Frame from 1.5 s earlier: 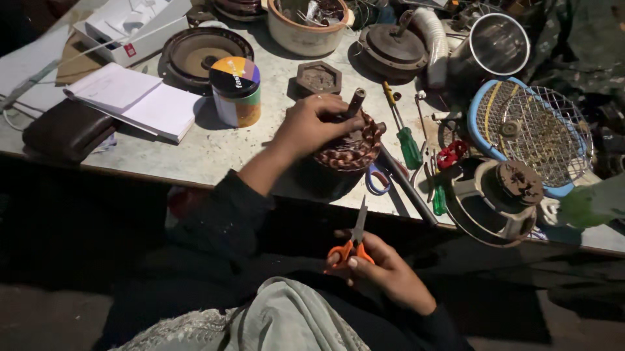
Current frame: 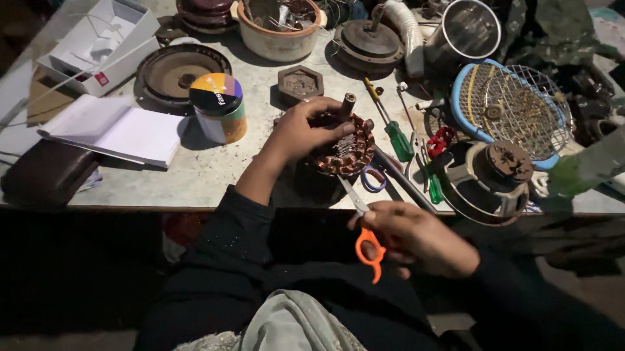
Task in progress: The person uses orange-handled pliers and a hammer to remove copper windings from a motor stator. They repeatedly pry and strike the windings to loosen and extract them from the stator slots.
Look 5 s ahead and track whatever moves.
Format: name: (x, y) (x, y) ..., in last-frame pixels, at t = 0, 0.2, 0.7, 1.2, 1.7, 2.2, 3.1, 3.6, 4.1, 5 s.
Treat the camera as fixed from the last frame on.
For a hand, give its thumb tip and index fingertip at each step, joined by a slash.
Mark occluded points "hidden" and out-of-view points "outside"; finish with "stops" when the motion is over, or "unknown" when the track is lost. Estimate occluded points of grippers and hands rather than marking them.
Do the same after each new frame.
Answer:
orange-handled scissors: (365, 222) (343, 228) (362, 225) (359, 224) (362, 225) (368, 224) (341, 221) (364, 224) (374, 224) (373, 215)
right hand: (373, 218)/(358, 231) (345, 227)/(333, 228) (372, 217)/(354, 234) (365, 214)/(347, 228) (371, 216)/(352, 232) (375, 213)/(358, 233) (342, 222)/(333, 223) (369, 217)/(356, 230) (378, 215)/(365, 232) (374, 204)/(363, 222)

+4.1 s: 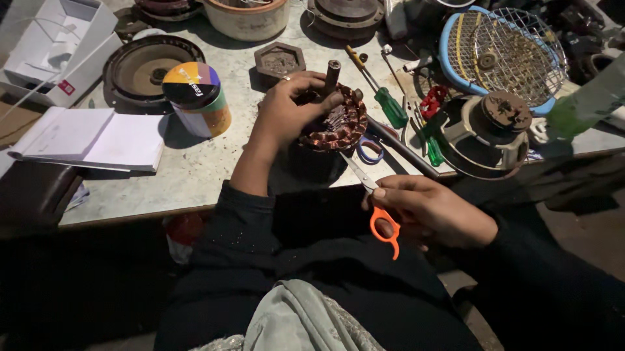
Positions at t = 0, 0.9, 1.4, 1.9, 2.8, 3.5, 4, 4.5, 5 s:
orange-handled scissors: (377, 200) (375, 191) (352, 202) (368, 201) (359, 191) (344, 188) (371, 208) (341, 197) (331, 198)
left hand: (341, 102)/(327, 92) (342, 101)/(326, 93) (341, 103)/(324, 95) (342, 102)/(325, 93) (347, 103)/(328, 97) (345, 106)/(328, 95) (335, 91)/(308, 50) (351, 247)/(341, 201) (319, 245)/(319, 210)
right hand: (380, 190)/(369, 210) (375, 179)/(365, 200) (355, 198)/(347, 210) (371, 191)/(359, 208) (368, 178)/(352, 198) (347, 186)/(336, 191) (375, 204)/(357, 210) (351, 214)/(344, 187) (348, 210)/(340, 198)

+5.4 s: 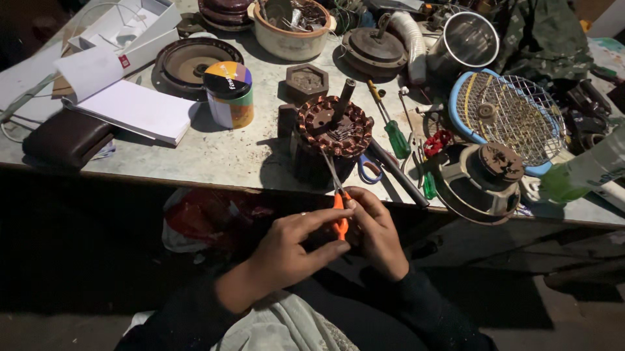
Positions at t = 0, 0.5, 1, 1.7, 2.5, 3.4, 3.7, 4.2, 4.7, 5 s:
orange-handled scissors: (339, 195) (353, 193) (355, 187) (351, 183) (355, 194) (363, 190) (357, 191) (355, 193) (367, 197) (361, 195)
left hand: (345, 249)/(347, 212) (372, 250)/(366, 211) (370, 236)/(366, 209) (367, 225)/(364, 199) (347, 221)/(344, 183) (328, 181)/(322, 148) (326, 179)/(323, 150) (328, 180)/(322, 152) (368, 227)/(383, 192) (371, 205)/(380, 192)
right hand: (353, 203)/(342, 195) (366, 200)/(355, 192) (368, 191)/(358, 186) (352, 207)/(355, 187) (360, 204)/(350, 194) (368, 189)/(359, 197) (362, 190)/(354, 193) (362, 191)/(352, 197) (370, 202)/(352, 186) (378, 187)/(379, 164)

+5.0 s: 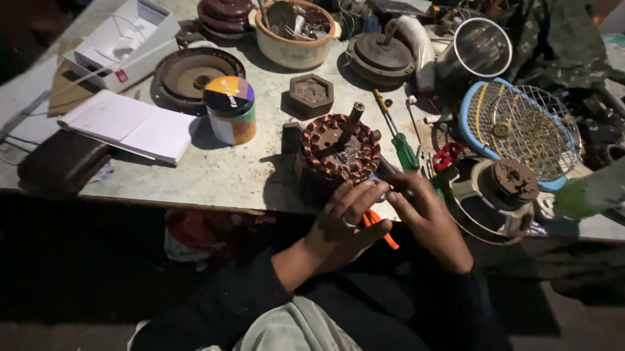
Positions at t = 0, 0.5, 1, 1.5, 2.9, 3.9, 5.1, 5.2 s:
orange-handled scissors: (373, 218) (363, 222) (291, 188) (284, 182) (286, 180) (275, 175) (245, 184) (244, 181)
left hand: (382, 226)/(394, 219) (372, 233)/(377, 220) (312, 203)/(270, 170) (299, 189)/(294, 170) (307, 197)/(270, 166) (274, 197)/(265, 174) (187, 217)/(229, 187) (186, 213)/(227, 185)
right hand: (390, 203)/(391, 178) (371, 185)/(366, 156) (332, 184)/(345, 160) (334, 187)/(340, 162) (330, 183)/(337, 159) (328, 183)/(335, 159) (328, 180)/(324, 162) (329, 181)/(324, 162)

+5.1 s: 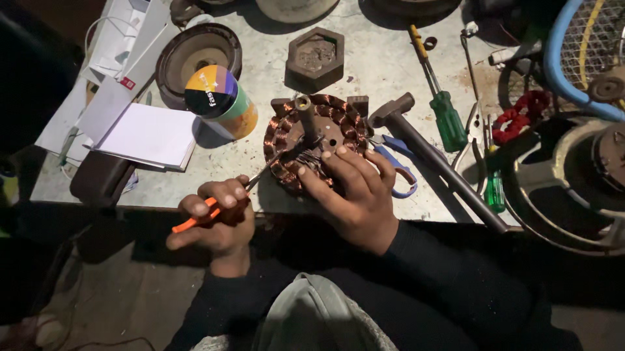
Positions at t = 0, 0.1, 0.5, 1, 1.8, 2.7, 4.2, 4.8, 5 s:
orange-handled scissors: (229, 198) (229, 194) (256, 202) (252, 201) (244, 197) (221, 192) stops
motor stator with copper windings: (316, 141) (317, 139) (314, 142) (315, 151) (325, 144) (305, 150) stops
metal hammer: (436, 161) (436, 161) (436, 161) (436, 161) (436, 161) (438, 142) (333, 153) (287, 189) (283, 173)
left hand: (170, 246)/(206, 209) (169, 242)/(205, 207) (203, 254)/(230, 211) (202, 258)/(241, 205) (199, 232)/(239, 192) (160, 200)/(205, 173) (173, 202)/(211, 178) (165, 197)/(207, 176) (166, 196)/(205, 177)
right hand: (316, 189)/(301, 172) (317, 190)/(302, 172) (316, 195)/(306, 170) (316, 200)/(309, 174) (339, 189)/(383, 100) (459, 173)/(467, 146) (380, 247)/(351, 219) (332, 232)/(296, 191) (359, 237)/(321, 199)

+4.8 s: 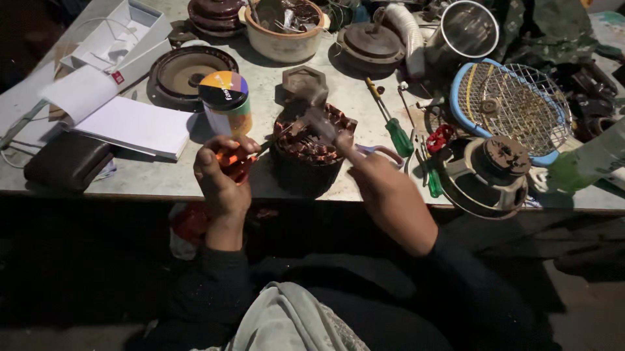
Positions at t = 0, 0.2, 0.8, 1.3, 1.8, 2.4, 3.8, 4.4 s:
metal hammer: (332, 132) (335, 117) (327, 136) (327, 139) (375, 100) (328, 134) (329, 127) (322, 144)
left hand: (202, 150)/(232, 146) (205, 148)/(233, 144) (201, 148)/(232, 138) (205, 157)/(226, 139) (212, 150)/(230, 141) (209, 147)/(227, 143) (165, 169)/(224, 154) (179, 149)/(209, 160)
right hand: (350, 172)/(344, 128) (371, 171)/(364, 128) (344, 186)/(335, 145) (345, 191)/(338, 146) (364, 165)/(370, 117) (352, 185)/(340, 140) (357, 175)/(346, 130) (345, 191)/(338, 152)

